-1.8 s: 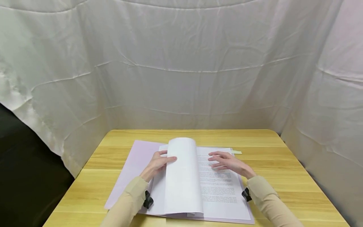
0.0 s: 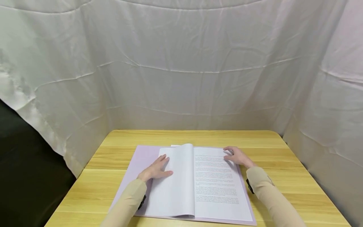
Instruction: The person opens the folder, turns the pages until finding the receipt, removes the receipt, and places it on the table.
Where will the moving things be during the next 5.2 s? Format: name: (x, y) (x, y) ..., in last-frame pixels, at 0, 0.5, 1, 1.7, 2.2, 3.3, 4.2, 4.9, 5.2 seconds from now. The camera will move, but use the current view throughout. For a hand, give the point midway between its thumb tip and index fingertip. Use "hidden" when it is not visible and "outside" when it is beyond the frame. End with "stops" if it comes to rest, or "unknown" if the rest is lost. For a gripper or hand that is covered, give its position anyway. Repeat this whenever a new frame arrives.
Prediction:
white printed page: (217, 182) (217, 182) (217, 181) (216, 181) (216, 180) (217, 178) (215, 176) (211, 176) (206, 176)
right hand: (225, 154) (227, 151) (228, 149) (229, 149) (228, 150) (224, 154) (223, 152) (221, 145) (218, 144)

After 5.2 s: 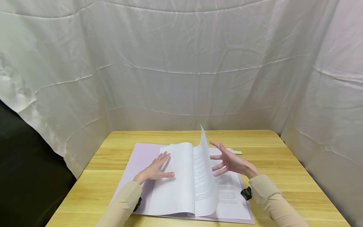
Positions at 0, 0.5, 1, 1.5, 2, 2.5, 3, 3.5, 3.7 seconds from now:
white printed page: (204, 174) (201, 174) (194, 173) (193, 173) (189, 173) (184, 174) (175, 177) (171, 180) (172, 180)

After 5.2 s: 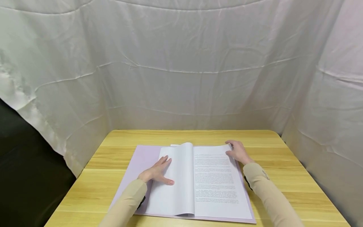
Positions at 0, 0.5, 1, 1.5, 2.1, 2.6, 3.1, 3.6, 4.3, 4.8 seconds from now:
white printed page: (216, 181) (216, 181) (216, 180) (216, 180) (216, 178) (216, 177) (215, 176) (213, 175) (208, 174) (202, 172)
right hand: (227, 148) (228, 149) (230, 150) (229, 147) (227, 149) (227, 147) (225, 148) (225, 143) (218, 143) (214, 144)

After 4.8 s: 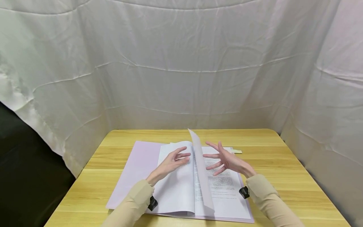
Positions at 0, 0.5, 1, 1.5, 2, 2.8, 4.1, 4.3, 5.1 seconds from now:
white printed page: (201, 172) (198, 172) (197, 174) (184, 175) (174, 177) (168, 179) stops
left hand: (189, 153) (189, 154) (187, 156) (173, 157) (163, 160) (172, 166) (174, 171) unknown
right hand: (213, 143) (211, 144) (211, 145) (216, 150) (220, 155) (224, 150) (228, 148) (228, 149) (226, 146)

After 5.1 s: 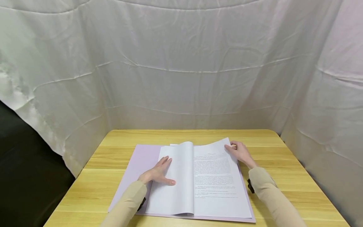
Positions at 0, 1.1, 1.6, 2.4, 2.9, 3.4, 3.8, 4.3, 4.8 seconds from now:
white printed page: (216, 178) (209, 173) (201, 172) (191, 174) (183, 175) (175, 177) stops
left hand: (174, 170) (178, 162) (182, 157) (184, 155) (174, 156) (168, 159) (169, 162) (174, 166) (175, 172)
right hand: (227, 146) (218, 144) (212, 145) (208, 147) (212, 150) (221, 154) (220, 156) (219, 158) (219, 160)

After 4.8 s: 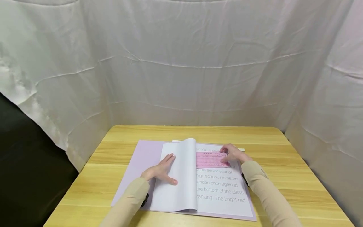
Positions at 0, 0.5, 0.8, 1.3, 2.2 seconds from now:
pink paper receipt: (213, 160) (212, 159) (213, 159) (213, 158) (227, 155)
right hand: (222, 157) (223, 158) (224, 157) (224, 155) (239, 154)

